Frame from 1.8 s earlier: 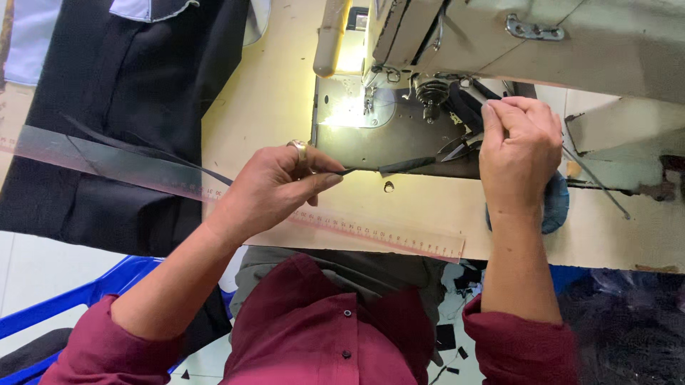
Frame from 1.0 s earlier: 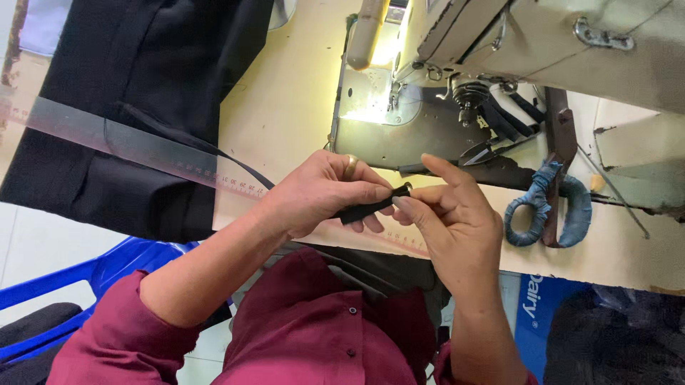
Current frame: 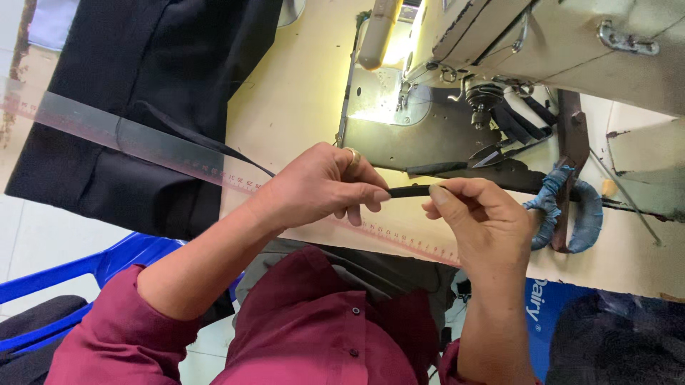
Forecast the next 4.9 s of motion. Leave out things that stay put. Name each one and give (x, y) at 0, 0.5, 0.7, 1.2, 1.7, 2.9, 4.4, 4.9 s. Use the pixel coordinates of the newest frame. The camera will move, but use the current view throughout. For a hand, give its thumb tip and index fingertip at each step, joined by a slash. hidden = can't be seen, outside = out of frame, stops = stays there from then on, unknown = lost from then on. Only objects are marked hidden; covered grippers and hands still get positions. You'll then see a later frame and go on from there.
large scissors with blue-wrapped handles: (565, 173) (565, 173) (565, 173) (565, 173) (594, 180) (401, 284) (407, 302) (574, 207)
long black fabric strip: (348, 192) (338, 176) (343, 165) (349, 138) (345, 145) (339, 175) (358, 174) (354, 193)
short black fabric strip: (407, 191) (408, 178) (408, 170) hidden hidden hidden hidden hidden
short black fabric strip: hidden hidden hidden hidden hidden hidden (383, 192) (405, 203)
left hand: (384, 200)/(386, 196) (370, 181)/(378, 180) (370, 167)/(374, 165) (353, 136)/(350, 149) (359, 133)/(353, 139) (376, 160)/(370, 165) (383, 210)/(391, 203) (424, 222)/(419, 209)
right hand: (432, 192)/(439, 186) (441, 184)/(448, 179) (437, 178)/(445, 172) (535, 199)/(566, 170) (554, 220)/(609, 185) (398, 342)/(399, 312) (395, 359)/(401, 346) (533, 243)/(559, 242)

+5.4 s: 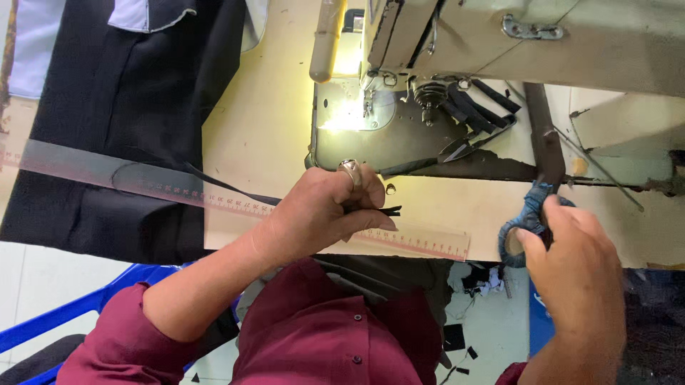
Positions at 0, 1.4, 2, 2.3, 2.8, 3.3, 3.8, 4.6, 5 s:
large scissors with blue-wrapped handles: (547, 176) (538, 177) (538, 177) (549, 177) (434, 282) (398, 280) (397, 280) (392, 307) (524, 246)
long black fabric strip: (326, 205) (321, 170) (318, 159) (326, 164) (322, 163) (332, 172) (335, 174) (325, 191) (317, 182)
short black fabric strip: (377, 211) (381, 180) (400, 128) stops
short black fabric strip: hidden hidden hidden hidden hidden hidden hidden (340, 197) (352, 183)
left hand: (393, 227)/(370, 213) (349, 168)/(353, 173) (328, 155)/(313, 169) (343, 157)/(338, 171) (341, 151)/(323, 160) (356, 165)/(349, 170) (356, 167)/(351, 175) (347, 223)/(348, 223) (364, 201)/(358, 201)
right hand: (523, 231)/(550, 195) (414, 189)/(413, 188) (523, 222)/(560, 186) (536, 236)/(564, 195) (440, 362)/(433, 329) (400, 347)/(399, 313) (399, 345)/(399, 314) (404, 367)/(399, 347) (490, 317)/(505, 294)

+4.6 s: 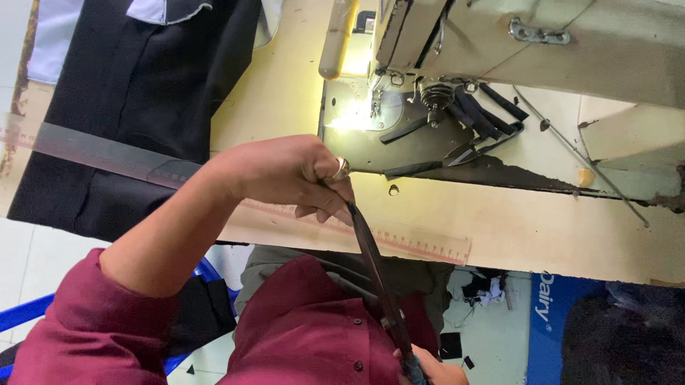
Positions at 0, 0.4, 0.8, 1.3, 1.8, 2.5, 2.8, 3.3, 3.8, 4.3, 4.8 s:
large scissors with blue-wrapped handles: (390, 310) (524, 254) (556, 189) (545, 187) (545, 187) (545, 187) (545, 187) (575, 205) (396, 285) (392, 281) (392, 287)
long black fabric strip: (326, 187) (319, 178) (321, 200) (331, 205) (353, 197) (362, 173) (342, 146) (346, 149) (360, 152) (362, 160) (352, 174)
short black fabric strip: (340, 195) (352, 181) (368, 200) (378, 209) (391, 198) (387, 180) (415, 145) stops
left hand: (346, 220)/(347, 220) (363, 199)/(358, 198) (378, 209)/(377, 205) (384, 214)/(365, 227) (360, 198)/(364, 194) (352, 171)/(353, 171) (342, 149)/(330, 155) (336, 151)/(323, 164) (348, 157)/(341, 162) (351, 164)/(346, 168) (351, 179)/(363, 156)
right hand: (399, 372)/(395, 352) (487, 324)/(503, 302) (510, 221)/(556, 212) (487, 219)/(495, 207) (423, 198)/(428, 197) (418, 187)/(420, 192) (522, 236)/(548, 205) (545, 259)/(570, 242) (398, 361)/(401, 322) (395, 350)/(398, 315) (396, 352)/(394, 326)

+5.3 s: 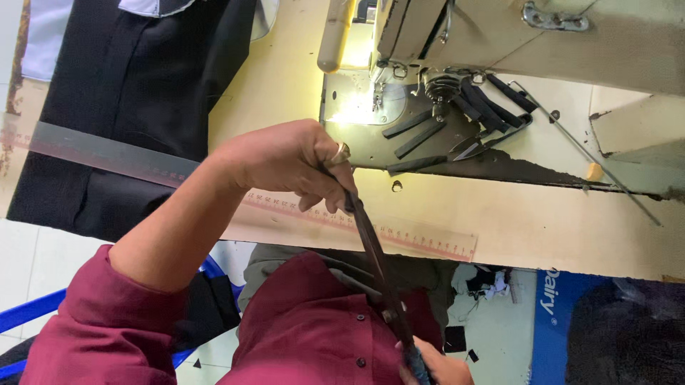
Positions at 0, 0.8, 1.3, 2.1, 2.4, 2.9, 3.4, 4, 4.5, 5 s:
large scissors with blue-wrapped handles: (392, 305) (569, 181) (561, 181) (561, 181) (561, 181) (561, 181) (561, 181) (560, 184) (573, 209) (401, 288)
long black fabric strip: (334, 182) (366, 201) (386, 209) (386, 212) (388, 211) (381, 192) (375, 182) (357, 148) (358, 138) (367, 151)
short black fabric strip: (348, 198) (380, 203) (402, 214) (405, 215) (405, 214) (401, 195) (391, 190) (397, 160) stops
left hand: (340, 206)/(353, 205) (387, 213)/(388, 200) (411, 225)/(408, 219) (399, 221)/(404, 221) (399, 217)/(403, 215) (368, 196)/(372, 193) (354, 182)/(363, 180) (333, 152)/(323, 155) (340, 141)/(331, 147) (351, 153)/(341, 156)
right hand: (398, 363)/(399, 337) (523, 215)/(565, 206) (419, 241)/(436, 204) (405, 231)/(416, 209) (411, 224)/(416, 206) (436, 198)/(438, 196) (420, 198)/(421, 200) (534, 253)/(576, 203) (550, 266)/(557, 270) (402, 358)/(403, 321)

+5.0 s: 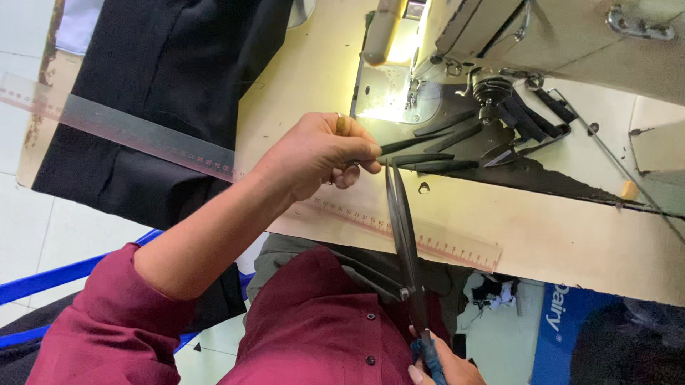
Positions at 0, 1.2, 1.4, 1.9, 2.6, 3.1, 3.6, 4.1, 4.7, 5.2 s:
large scissors with blue-wrapped handles: (412, 289) (417, 291) (427, 290) (610, 220) (602, 185) stops
long black fabric strip: (394, 147) (391, 167) (377, 174) (282, 60) stops
short black fabric strip: (454, 138) (454, 138) (454, 138) (454, 138) (454, 138) (454, 138) (454, 138) (454, 138) (454, 138) (487, 160)
short black fabric strip: (423, 159) (423, 159) (423, 159) (423, 159) (423, 159) (417, 153) (376, 223) hidden hidden hidden
short black fabric strip: hidden hidden (419, 156) (419, 164) (398, 152) (405, 205) (373, 216) (343, 160) (377, 210) (352, 167)
short black fabric strip: (449, 167) (449, 167) (449, 167) (449, 167) (449, 167) (449, 167) (449, 167) (418, 176) (385, 209) hidden
left hand: (379, 147)/(368, 149) (388, 177)/(379, 172) (378, 172)/(368, 158) (421, 178)/(420, 176) (383, 138)/(367, 132) (402, 158)/(399, 159) (399, 207)/(397, 205) (368, 150)/(366, 146) (403, 207)/(403, 199) (377, 155)/(373, 150)
right hand: (409, 359)/(411, 322) (407, 354)/(414, 339) (418, 365)/(425, 341) (563, 245)/(581, 262) (569, 222)/(583, 198) (444, 206)/(445, 197) (410, 211)/(417, 203) (443, 178)/(445, 170) (432, 193)/(429, 187) (471, 173)/(466, 173)

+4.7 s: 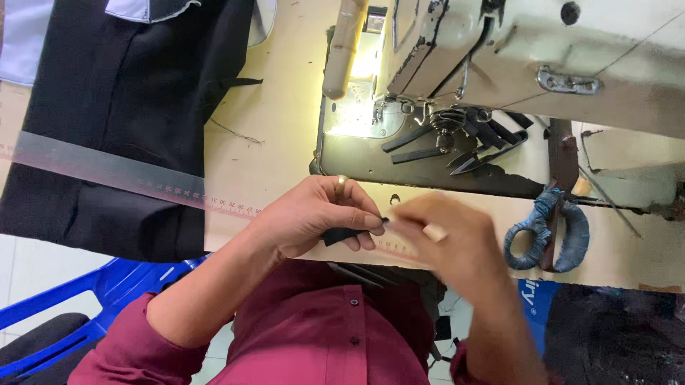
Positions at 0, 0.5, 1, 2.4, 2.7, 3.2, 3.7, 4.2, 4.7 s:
short black fabric strip: (407, 138) (407, 138) (407, 138) (371, 213) hidden hidden hidden hidden hidden
short black fabric strip: (417, 154) (451, 175) (361, 215) hidden hidden hidden hidden hidden hidden
short black fabric strip: (351, 230) (324, 189) (355, 219) (365, 215) (346, 216) (320, 200) (337, 206) (356, 225) (335, 210)
short black fabric strip: hidden hidden hidden hidden hidden (500, 152) (398, 221) (364, 221) hidden
left hand: (376, 224)/(375, 215) (347, 175)/(344, 168) (379, 209)/(377, 198) (386, 203)/(382, 195) (370, 206)/(366, 193) (342, 186)/(338, 176) (363, 191)/(359, 183) (380, 208)/(379, 200) (356, 200)/(356, 187)
right hand: (402, 209)/(398, 204) (437, 187)/(432, 188) (398, 207)/(404, 198) (400, 202)/(408, 194) (440, 169)/(437, 166) (487, 161)/(481, 164) (420, 230)/(429, 212) (383, 213)/(397, 195) (479, 128)/(487, 125)

